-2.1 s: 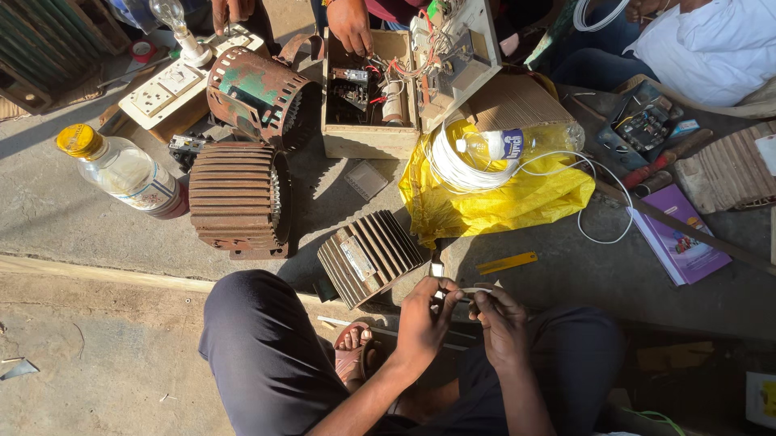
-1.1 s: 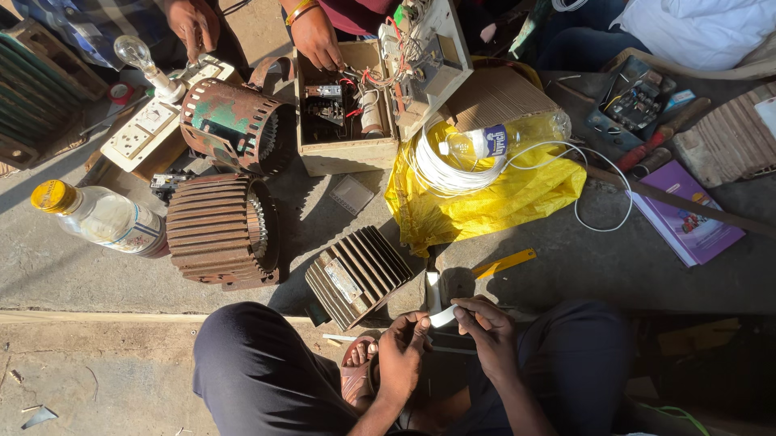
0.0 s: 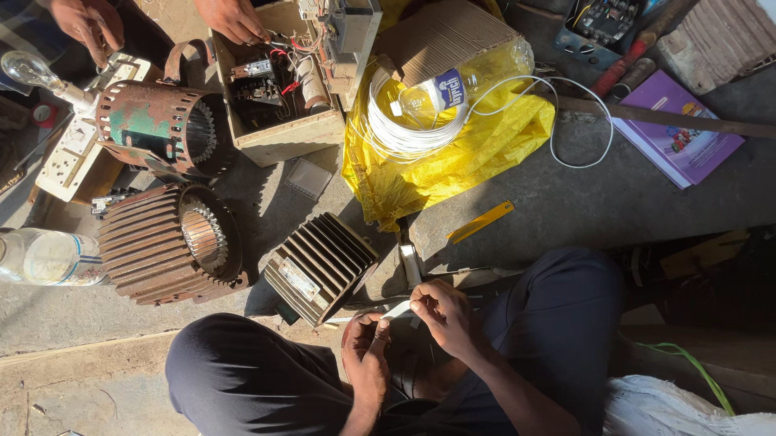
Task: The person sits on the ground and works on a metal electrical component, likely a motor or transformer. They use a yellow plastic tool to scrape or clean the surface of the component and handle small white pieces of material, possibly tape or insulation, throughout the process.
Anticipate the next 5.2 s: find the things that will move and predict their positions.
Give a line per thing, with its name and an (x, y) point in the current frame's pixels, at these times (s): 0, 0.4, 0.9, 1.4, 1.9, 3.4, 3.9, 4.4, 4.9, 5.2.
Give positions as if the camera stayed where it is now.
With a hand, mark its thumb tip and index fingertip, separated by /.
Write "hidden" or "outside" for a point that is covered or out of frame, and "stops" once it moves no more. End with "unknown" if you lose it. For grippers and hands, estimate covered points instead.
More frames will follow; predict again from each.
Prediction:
white insulation paper strip: (396, 311) (401, 318) (391, 323) (394, 330) (397, 335) (371, 323) (373, 320) stops
left hand: (385, 323)/(383, 318) (386, 328)/(380, 320) (384, 326)/(389, 316) (389, 333)/(391, 317) (389, 335)/(394, 322) (369, 329)/(369, 325) (369, 323)/(367, 321) (365, 326)/(362, 317) stops
right hand: (412, 301)/(415, 299) (405, 324)/(402, 301) (391, 340)/(396, 322) (389, 347)/(395, 331) (392, 350)/(392, 328) (386, 338)/(371, 314) (388, 332)/(373, 315) (386, 335)/(380, 321) (385, 329)/(383, 319) (386, 326)/(383, 317)

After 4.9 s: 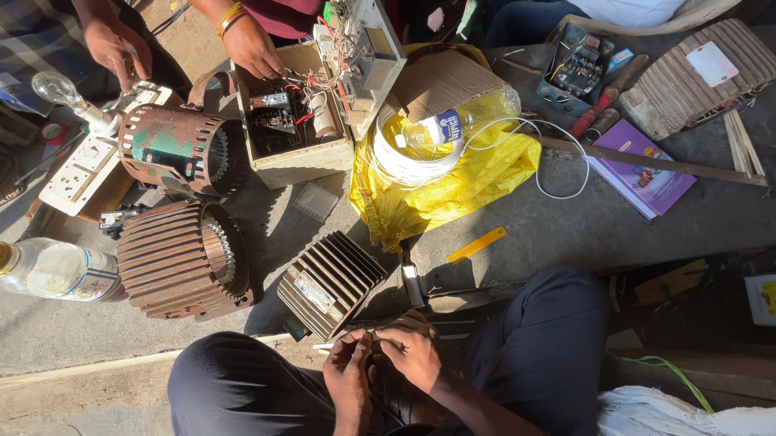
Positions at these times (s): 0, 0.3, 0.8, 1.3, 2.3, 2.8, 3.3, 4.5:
white insulation paper strip: (371, 333) (371, 331) (367, 301) hidden hidden hidden hidden hidden
left hand: (364, 341)/(363, 333) (361, 341)/(363, 331) (346, 338)/(346, 329) (350, 337)/(351, 329) (357, 337)/(359, 330) (355, 338)/(358, 332) (277, 330)/(272, 321) (325, 241)/(329, 247)
right hand: (382, 343)/(379, 333) (382, 340)/(380, 332) (372, 305)/(371, 300) (359, 301)/(363, 296) (371, 314)/(362, 302) (372, 312)/(361, 300) (364, 320)/(363, 308) (365, 306)/(365, 297)

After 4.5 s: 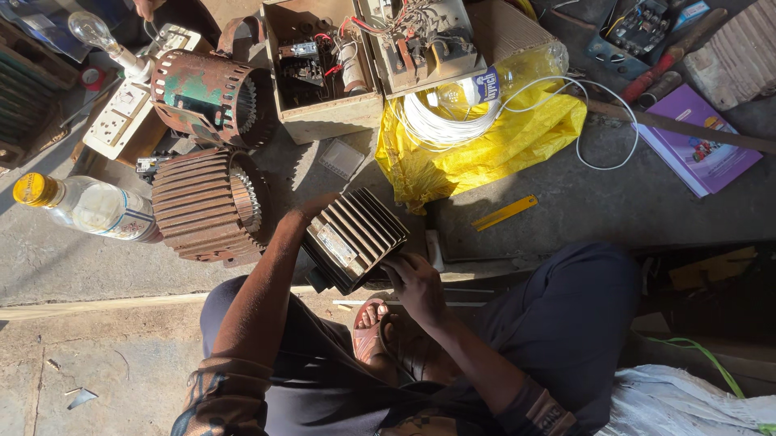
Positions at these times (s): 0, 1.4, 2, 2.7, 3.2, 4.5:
small finned motor housing: (354, 240) (354, 240) (350, 241) (340, 256) stops
left hand: (349, 201)/(353, 207) (342, 201)/(343, 198) (338, 203)/(341, 201) (322, 237)/(328, 233) (310, 260)/(312, 245) (325, 232)/(333, 232)
right hand: (386, 265)/(386, 256) (391, 260)/(390, 250) (388, 261)/(390, 252) (380, 264)/(379, 253) (378, 281)/(379, 246) (375, 272)/(380, 248)

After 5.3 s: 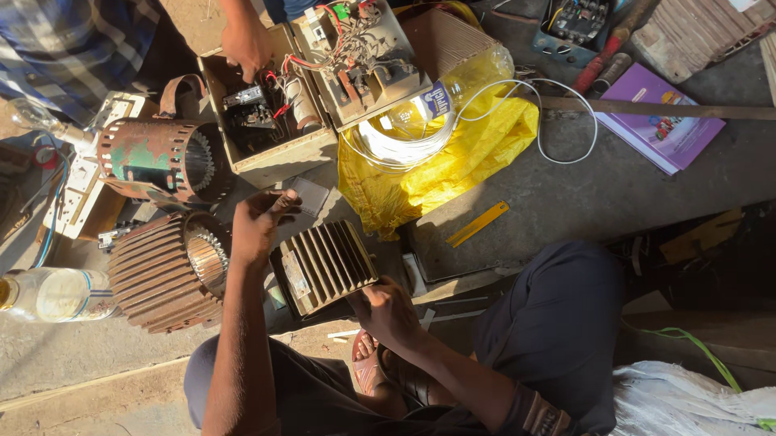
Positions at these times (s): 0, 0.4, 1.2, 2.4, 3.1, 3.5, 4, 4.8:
small finned motor housing: (325, 266) (326, 268) (330, 263) (331, 256) (334, 248) (317, 264) stops
white insulation paper strip: hidden hidden hidden hidden hidden (400, 265) (439, 274) (422, 290)
left hand: (292, 198)/(294, 196) outside outside (282, 219)/(288, 251) (334, 227)/(298, 200) (366, 310)/(361, 302) (387, 330)/(381, 325) (402, 339)/(390, 320)
right hand: (353, 296)/(357, 295) (346, 303)/(358, 301) (349, 302)/(356, 295) (390, 237)/(392, 229) (418, 290)/(416, 259) (418, 295)/(412, 288) (446, 263)/(445, 259) (436, 294)/(434, 291)

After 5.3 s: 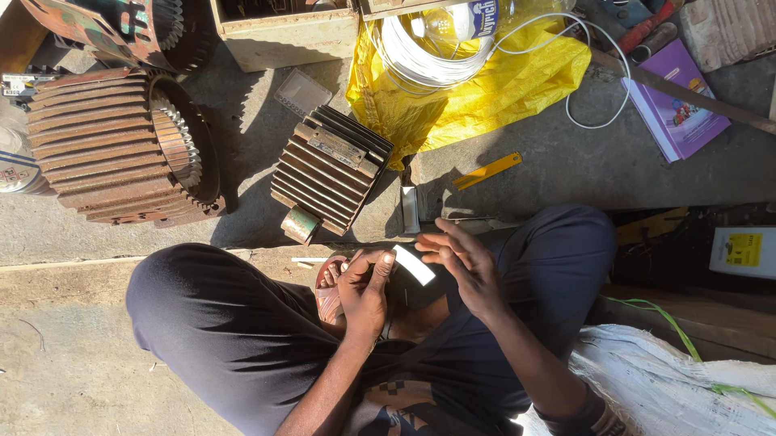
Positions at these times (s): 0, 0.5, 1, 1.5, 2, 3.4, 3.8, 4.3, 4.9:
white insulation paper strip: (413, 264) (583, 134) (595, 159) (576, 147) (418, 271) (431, 248) (417, 245) (429, 269) (421, 256)
left hand: (389, 260)/(393, 256) (466, 292)/(448, 268) (486, 288)/(476, 282) (458, 283)/(452, 269) (410, 265)/(411, 257) (424, 263)/(424, 264) (413, 260)/(415, 254) (418, 262)/(416, 253) (417, 269)/(418, 259)
right hand: (445, 251)/(437, 223) (594, 145)/(593, 139) (597, 172)/(600, 168) (578, 165)/(583, 147) (424, 286)/(425, 272) (455, 262)/(455, 255) (480, 296)/(461, 262) (432, 260)/(432, 255) (433, 257)/(431, 251)

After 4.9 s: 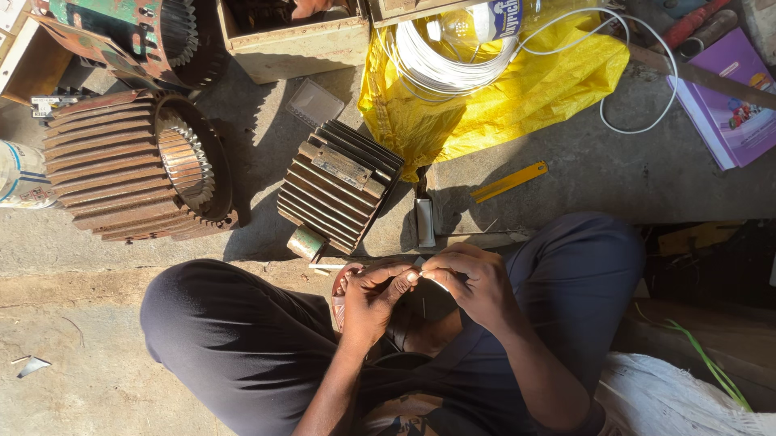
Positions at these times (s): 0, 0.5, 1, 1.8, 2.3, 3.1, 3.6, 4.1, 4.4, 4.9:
white insulation paper strip: (418, 266) (429, 287) (427, 288) (427, 287) (426, 281) (424, 285) (425, 290) (404, 275) (421, 262) (444, 260)
left hand: (413, 280)/(415, 269) (412, 273)/(414, 266) (406, 274)/(407, 261) (409, 286)/(407, 267) (416, 279)/(417, 269) (418, 288)/(417, 277) (423, 290)/(421, 285) (393, 271)/(392, 261) (407, 279)/(399, 282) (418, 278)/(414, 275)
right hand: (430, 270)/(427, 263) (421, 271)/(420, 261) (423, 271)/(420, 259) (425, 270)/(424, 261) (426, 271)/(426, 266) (425, 279)/(422, 272) (427, 285)/(428, 279) (414, 289)/(413, 278) (437, 261)/(435, 253) (442, 257)/(437, 250)

